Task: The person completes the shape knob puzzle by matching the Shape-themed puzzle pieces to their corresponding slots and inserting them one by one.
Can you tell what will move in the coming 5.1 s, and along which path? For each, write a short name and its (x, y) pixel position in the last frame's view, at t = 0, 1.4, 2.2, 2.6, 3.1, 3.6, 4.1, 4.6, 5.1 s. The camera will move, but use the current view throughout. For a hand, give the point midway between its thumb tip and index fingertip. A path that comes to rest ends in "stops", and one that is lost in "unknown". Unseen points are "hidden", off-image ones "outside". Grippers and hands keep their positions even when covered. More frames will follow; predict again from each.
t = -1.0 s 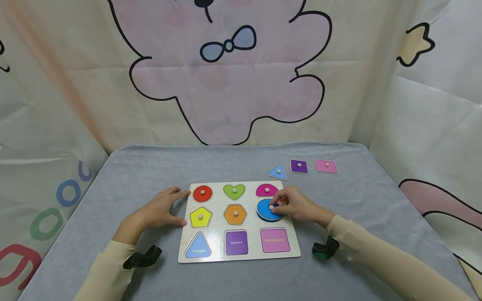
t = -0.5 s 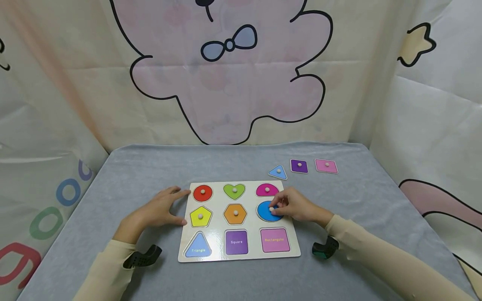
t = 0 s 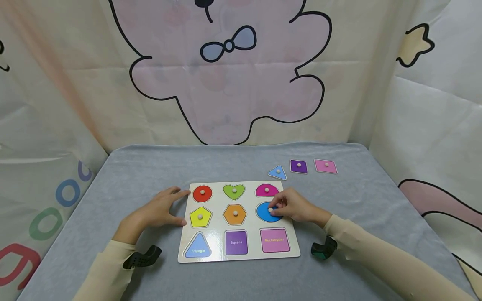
light blue triangle puzzle piece: (278, 173) (278, 173) (278, 173) (277, 173) (278, 173) (276, 172) (273, 169) (260, 172) (249, 179)
right hand: (273, 213) (278, 191) (283, 174) (282, 171) (282, 172) (282, 171) (278, 168) (265, 172) (253, 180)

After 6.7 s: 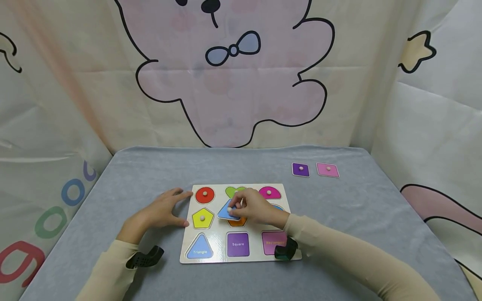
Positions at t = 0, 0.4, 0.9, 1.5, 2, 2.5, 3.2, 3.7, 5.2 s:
light blue triangle puzzle piece: (229, 212) (224, 218) (215, 228) (202, 243) (198, 247) stops
right hand: (232, 213) (226, 221) (217, 232) (204, 245) (200, 250) (200, 251) (208, 239) (237, 202) (299, 167)

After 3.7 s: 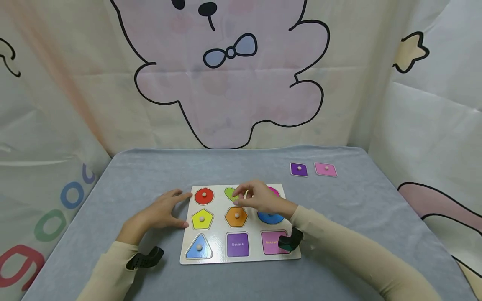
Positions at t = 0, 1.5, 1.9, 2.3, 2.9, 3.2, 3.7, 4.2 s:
purple square puzzle piece: (299, 170) (299, 170) (299, 169) (299, 169) (299, 169) (299, 169) (295, 168) (287, 170)
right hand: (236, 202) (297, 167) (303, 168) (302, 168) (302, 169) (304, 169) (299, 169) (291, 170)

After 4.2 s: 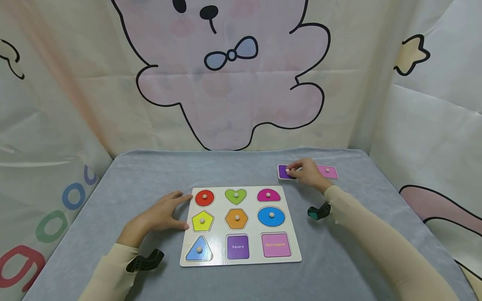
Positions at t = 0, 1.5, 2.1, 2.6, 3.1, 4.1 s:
purple square puzzle piece: (287, 172) (267, 187) (259, 199) (254, 206) (251, 213) (241, 237)
right hand: (291, 172) (270, 187) (261, 200) (256, 206) (253, 215) (244, 240)

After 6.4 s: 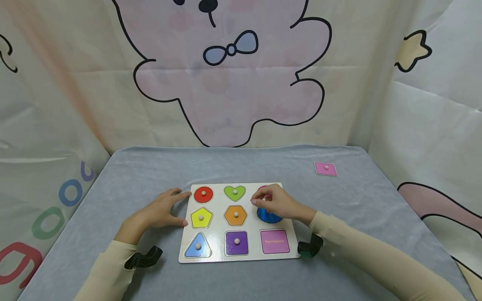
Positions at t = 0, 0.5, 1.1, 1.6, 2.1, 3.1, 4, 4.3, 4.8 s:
right hand: (255, 204) (267, 190) (286, 178) (298, 173) (307, 169) (327, 164) (331, 166) stops

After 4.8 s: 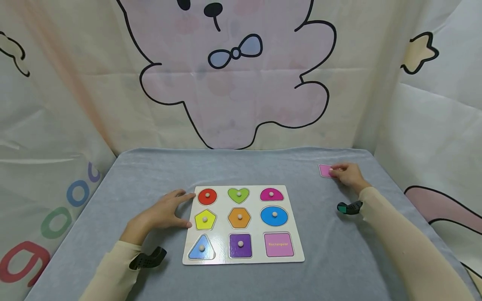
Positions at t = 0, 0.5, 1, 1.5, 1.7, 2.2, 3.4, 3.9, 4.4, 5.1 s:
pink rectangle puzzle piece: (329, 171) (329, 172) (329, 171) (328, 170) (325, 169) (320, 168) (309, 172) (306, 174) (304, 176) (301, 179)
right hand: (336, 170) (337, 171) (336, 171) (334, 169) (331, 169) (326, 168) (314, 172) (311, 174) (309, 175) (305, 179)

